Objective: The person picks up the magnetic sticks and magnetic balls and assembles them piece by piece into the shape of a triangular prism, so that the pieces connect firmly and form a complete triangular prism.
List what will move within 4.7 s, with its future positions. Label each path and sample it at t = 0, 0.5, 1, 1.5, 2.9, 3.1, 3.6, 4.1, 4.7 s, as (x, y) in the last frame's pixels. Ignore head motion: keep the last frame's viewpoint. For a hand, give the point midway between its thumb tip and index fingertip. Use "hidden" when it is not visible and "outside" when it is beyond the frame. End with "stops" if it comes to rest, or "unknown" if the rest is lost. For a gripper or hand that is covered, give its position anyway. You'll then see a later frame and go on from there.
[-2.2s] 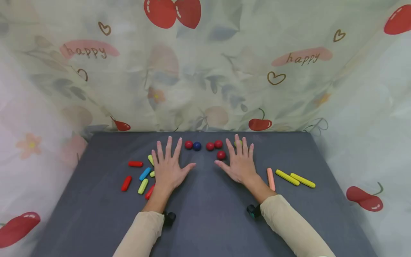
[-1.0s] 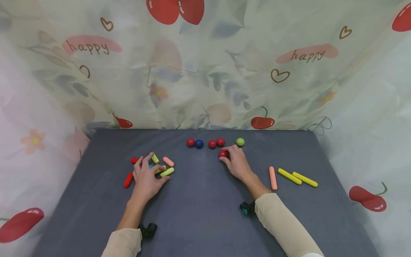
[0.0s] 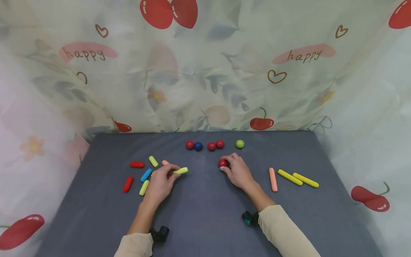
red magnetic ball: (222, 163) (221, 172) (220, 175) stops
short lime-green magnetic stick: (181, 171) (202, 174) (208, 178) stops
red magnetic ball: (189, 145) (189, 145) (189, 145) (189, 145) (187, 152) (187, 159) (194, 178) (196, 179) (197, 180)
left hand: (182, 170) (201, 174) (208, 177) (204, 171) (189, 151) (190, 159) (196, 177) (197, 177) (169, 163)
right hand: (221, 162) (220, 170) (218, 174) stops

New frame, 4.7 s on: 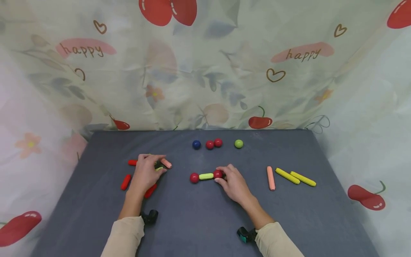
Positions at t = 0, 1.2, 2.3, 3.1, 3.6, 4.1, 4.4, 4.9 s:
red magnetic ball: (218, 174) (218, 174) (218, 177) (218, 177) (218, 185) (203, 188) (194, 176) (194, 176)
short lime-green magnetic stick: (206, 176) (206, 176) (206, 176) (206, 176) (206, 181) (201, 176) (198, 166) (199, 165)
red magnetic ball: (195, 178) (195, 178) (195, 176) (195, 176) (195, 176) (199, 166) (203, 157) (203, 157)
short pink magnetic stick: (166, 163) (198, 164) (200, 166) (200, 166) (202, 167) (210, 167) stops
green magnetic ball: (239, 144) (239, 144) (239, 144) (212, 157) (209, 158) (222, 169) stops
left hand: (168, 161) (199, 164) (198, 173) (199, 173) (197, 171) (203, 184) (194, 173) (158, 170)

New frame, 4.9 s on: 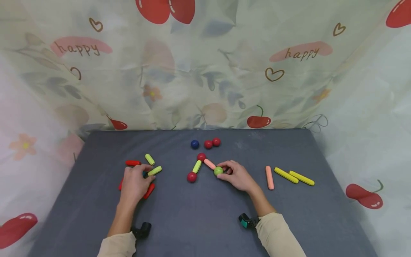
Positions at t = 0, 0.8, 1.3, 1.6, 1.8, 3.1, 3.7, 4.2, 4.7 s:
short lime-green magnetic stick: (155, 171) (201, 166) (203, 175) stops
short lime-green magnetic stick: (150, 159) (150, 159) (150, 159) (150, 159) (150, 159) (166, 155) (191, 170) stops
left hand: (155, 170) (201, 166) (203, 173) (204, 172) (204, 172) (171, 153) (195, 167) (195, 172) (195, 172)
right hand: (217, 169) (217, 170) (217, 170) (215, 173) (215, 173) (215, 174) (215, 174) (215, 173) (218, 140)

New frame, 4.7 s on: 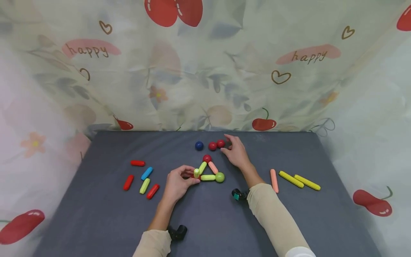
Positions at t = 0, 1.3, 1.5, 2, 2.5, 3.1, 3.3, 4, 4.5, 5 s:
red magnetic ball: (196, 178) (195, 177) (195, 177) (199, 170) (208, 164) stops
short lime-green magnetic stick: (202, 168) (202, 168) (205, 170) (210, 170) (217, 171) stops
red magnetic ball: (207, 158) (207, 158) (212, 162) (223, 172) (226, 177) stops
short pink magnetic stick: (213, 168) (215, 173) (215, 174) (215, 181) stops
green magnetic ball: (220, 177) (219, 184) (219, 185) (208, 190) (203, 185) stops
short lime-green magnetic stick: (196, 173) (197, 175) (197, 175) (200, 166) (209, 160) stops
red magnetic ball: (221, 144) (198, 168) (198, 168) (200, 160) (209, 154) stops
short blue magnetic stick: (146, 173) (146, 173) (146, 173) hidden hidden (149, 170) (150, 168) (201, 178) stops
left hand: (199, 173) (199, 173) (199, 173) (199, 176) (198, 178) (151, 167) (154, 164) (204, 176) (195, 162) (200, 142)
right hand: (222, 142) (199, 165) (208, 160) (219, 170) (223, 177) stops

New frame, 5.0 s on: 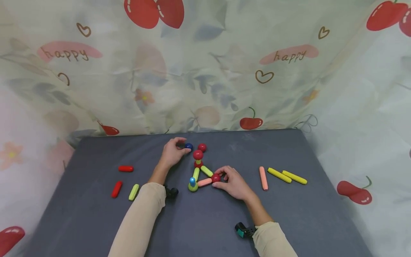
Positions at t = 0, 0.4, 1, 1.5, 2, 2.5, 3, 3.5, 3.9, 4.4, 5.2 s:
red magnetic ball: (198, 165) (198, 165) (198, 165) (198, 165) (193, 170) (193, 171) (188, 176) stops
short lime-green magnetic stick: (207, 171) (207, 171) (207, 171) (207, 171) (204, 170) (204, 171) (194, 167) stops
red magnetic ball: (216, 178) (216, 178) (215, 177) (215, 178) (216, 171) (216, 172) (199, 158) stops
short pink magnetic stick: (204, 182) (204, 182) (204, 182) (204, 182) (209, 180) (210, 178) (204, 167) stops
green magnetic ball: (193, 187) (193, 187) (193, 187) (193, 187) (200, 191) (201, 192) (210, 176) stops
short lime-green magnetic stick: (198, 161) (198, 161) (198, 161) (198, 161) (193, 166) (193, 167) (188, 173) stops
red magnetic ball: (198, 155) (198, 155) (198, 155) (198, 155) (193, 160) (192, 160) (187, 166) stops
short blue magnetic stick: (192, 182) (192, 182) (192, 182) (196, 185) (201, 188) (201, 188) (213, 171) stops
blue magnetic ball: (189, 147) (186, 144) (186, 157) (192, 176) (202, 182) (202, 182) (218, 163) (218, 163) (218, 163) (218, 163) hidden
long pink magnetic stick: (263, 178) (263, 178) (263, 178) (263, 178) (263, 178) (263, 178) (263, 178) (262, 176) (262, 175) (242, 156) (206, 151)
left hand: (189, 144) (189, 142) (187, 156) (193, 175) (185, 161) (196, 165) (191, 174) stops
right hand: (214, 177) (214, 177) (213, 177) (213, 177) (214, 169) (202, 191) (213, 175) (244, 170) (257, 174) (241, 156) (205, 151)

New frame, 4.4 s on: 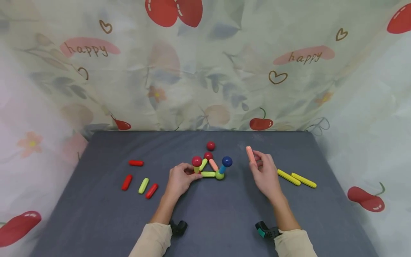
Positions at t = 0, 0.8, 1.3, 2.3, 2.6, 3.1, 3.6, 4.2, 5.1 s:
long pink magnetic stick: (251, 156) (216, 149) (211, 164) (209, 168) stops
short red magnetic stick: (136, 163) (136, 163) (136, 163) (136, 163) (136, 163) (138, 163) (139, 163) (192, 148) (210, 162)
left hand: (200, 171) (199, 171) (199, 171) (200, 172) (199, 171) (147, 156) (141, 162) (192, 150) (208, 161)
right hand: (250, 156) (215, 149) (211, 164) (213, 164) (214, 170) stops

